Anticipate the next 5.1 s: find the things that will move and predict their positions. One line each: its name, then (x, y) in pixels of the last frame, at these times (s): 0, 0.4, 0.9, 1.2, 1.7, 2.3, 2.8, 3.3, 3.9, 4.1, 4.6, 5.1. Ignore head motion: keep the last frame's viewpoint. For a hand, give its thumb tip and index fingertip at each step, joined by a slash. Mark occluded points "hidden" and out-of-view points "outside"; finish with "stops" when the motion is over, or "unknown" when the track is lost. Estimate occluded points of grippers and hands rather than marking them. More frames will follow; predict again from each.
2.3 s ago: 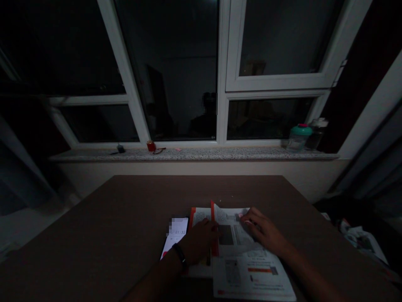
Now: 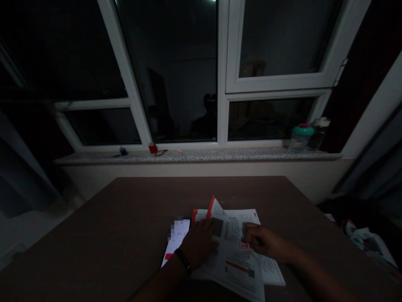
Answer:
loose printed page with orange edge: (229, 251) (229, 251) (226, 247) (226, 247) (227, 246) (234, 246) (236, 248) (236, 248) (228, 248) (223, 249) (212, 250) (213, 254)
small pink eraser-like item: (246, 246) (249, 252) (245, 246) (252, 259) (245, 234) (240, 231) (242, 227) (241, 227) (241, 231) (241, 232) (242, 236) (236, 239)
left hand: (217, 244)/(219, 226) (220, 248)/(219, 225) (220, 251)/(217, 223) (221, 251)/(217, 222) (221, 250)/(217, 223) (222, 246)/(223, 231) (215, 244)/(225, 234) (225, 263)/(227, 232) (217, 243)/(221, 226) (219, 246)/(223, 225) (227, 261)/(229, 234) (233, 275)/(234, 237)
right hand: (250, 246)/(249, 249) (251, 254)/(256, 257) (247, 247)/(248, 250) (260, 260)/(259, 262) (249, 236)/(245, 237) (245, 239)/(240, 240) (249, 240)/(241, 235) (247, 241)/(237, 232) (242, 250)/(233, 244) (239, 252)/(231, 248) (240, 238)/(241, 237) (237, 241)/(238, 241)

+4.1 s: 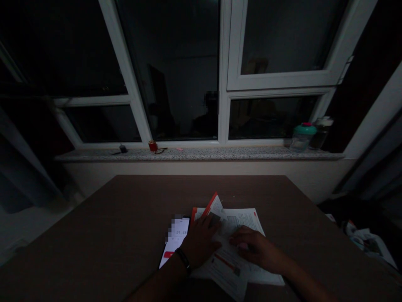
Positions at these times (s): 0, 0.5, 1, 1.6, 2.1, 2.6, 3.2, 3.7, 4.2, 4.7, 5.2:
loose printed page with orange edge: (222, 248) (211, 249) (212, 253) (213, 254) (213, 254) (213, 255) (211, 254) (210, 258) stops
small pink eraser-like item: (241, 232) (241, 236) (235, 239) (237, 234) (240, 232) hidden hidden hidden hidden hidden hidden
left hand: (218, 245)/(222, 224) (226, 261)/(228, 233) (231, 275)/(233, 237) (230, 277)/(233, 237) (230, 276)/(232, 237) (232, 278)/(233, 238) (228, 263)/(232, 238) (229, 267)/(235, 244) stops
right hand: (238, 251)/(230, 248) (240, 238)/(240, 236) (237, 241)/(237, 240) (238, 236)/(240, 238) (239, 232)/(239, 236) (240, 230)/(238, 235) (240, 237)/(240, 243) (241, 243)/(239, 245) (241, 228)/(241, 232) (241, 249)/(239, 251) (242, 231)/(241, 235)

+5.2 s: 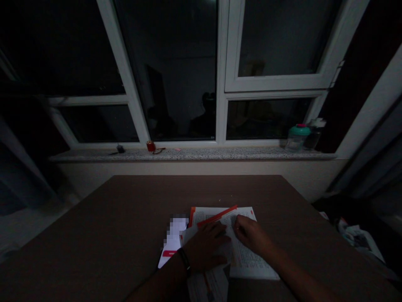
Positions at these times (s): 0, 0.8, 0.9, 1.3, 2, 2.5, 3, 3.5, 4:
loose printed page with orange edge: (208, 257) (208, 256) (208, 255) (209, 256) (208, 256) (209, 248) (211, 245) (211, 245) (211, 240)
left hand: (226, 266)/(232, 242) (228, 268)/(233, 243) (228, 266)/(234, 243) (228, 265)/(232, 244) (228, 266)/(233, 244) (225, 251)/(227, 232) (226, 259)/(229, 231) (227, 262)/(230, 230) (223, 251)/(228, 228)
right hand: (239, 229)/(239, 232) (239, 235)/(238, 239) (239, 241)/(237, 244) (240, 229)/(239, 233) (239, 228)/(239, 233) (236, 229)/(237, 232) (233, 237)/(235, 241) stops

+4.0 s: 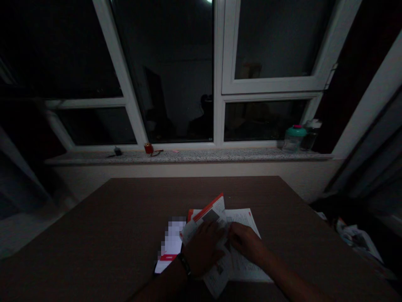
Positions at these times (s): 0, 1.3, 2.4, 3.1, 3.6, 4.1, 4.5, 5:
loose printed page with orange edge: (209, 243) (209, 238) (218, 235) (227, 240) (226, 239) (224, 253) (221, 252) (217, 249)
small pink eraser-like item: hidden hidden hidden (242, 235) (241, 235) (242, 232) (243, 231) (248, 224)
left hand: (221, 254)/(226, 231) (218, 250)/(223, 229) (219, 248)/(223, 231) (206, 237)/(218, 233) (207, 244)/(219, 234) (219, 264)/(226, 243) (219, 254)/(225, 239) (213, 249)/(219, 235)
right hand: (232, 238)/(233, 243) (231, 239)/(232, 243) (231, 247)/(227, 247) (240, 236)/(237, 236) (240, 234)/(237, 237) (239, 241)/(228, 234) (241, 232)/(233, 228) (246, 225)/(241, 224)

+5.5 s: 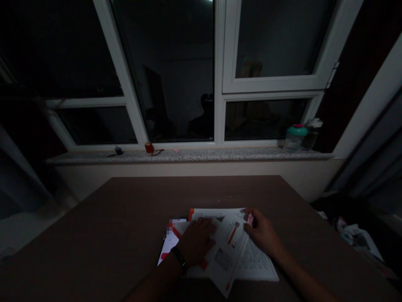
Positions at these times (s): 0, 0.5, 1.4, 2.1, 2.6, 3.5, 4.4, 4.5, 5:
loose printed page with orange edge: (215, 245) (222, 251) (216, 243) (216, 242) (216, 242) (230, 247) (229, 236) (228, 234) (225, 232)
small pink eraser-like item: (250, 220) (247, 219) (249, 215) (246, 220) (244, 225) (237, 222) (235, 230) (236, 230) hidden
left hand: (212, 242)/(217, 230) (222, 258)/(226, 240) (215, 244)/(219, 232) (213, 243)/(218, 231) (214, 243)/(219, 231) (228, 267)/(233, 243) (224, 258)/(230, 235) (221, 255)/(228, 233) (218, 250)/(223, 231)
right hand: (248, 225)/(244, 213) (246, 224)/(240, 212) (247, 220)/(243, 210) (242, 223)/(240, 222) (239, 228)/(238, 229) (238, 228)/(232, 216) (236, 236)/(228, 223) (237, 237)/(229, 225) (235, 244)/(226, 227)

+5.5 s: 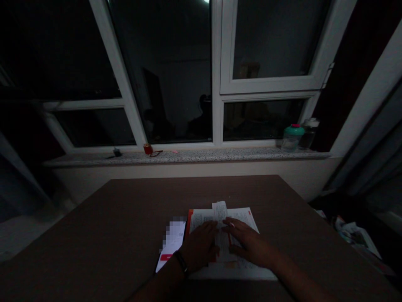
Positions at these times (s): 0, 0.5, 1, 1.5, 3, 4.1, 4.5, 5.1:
left hand: (215, 250)/(222, 231) (218, 253)/(224, 230) (217, 254)/(221, 231) (218, 254)/(222, 233) (218, 259)/(224, 232) stops
right hand: (233, 248)/(222, 230) (233, 251)/(220, 229) (233, 249)/(223, 232) (233, 251)/(225, 234) (236, 259)/(223, 237) (241, 264)/(226, 232) (236, 243)/(227, 229) (236, 245)/(227, 226)

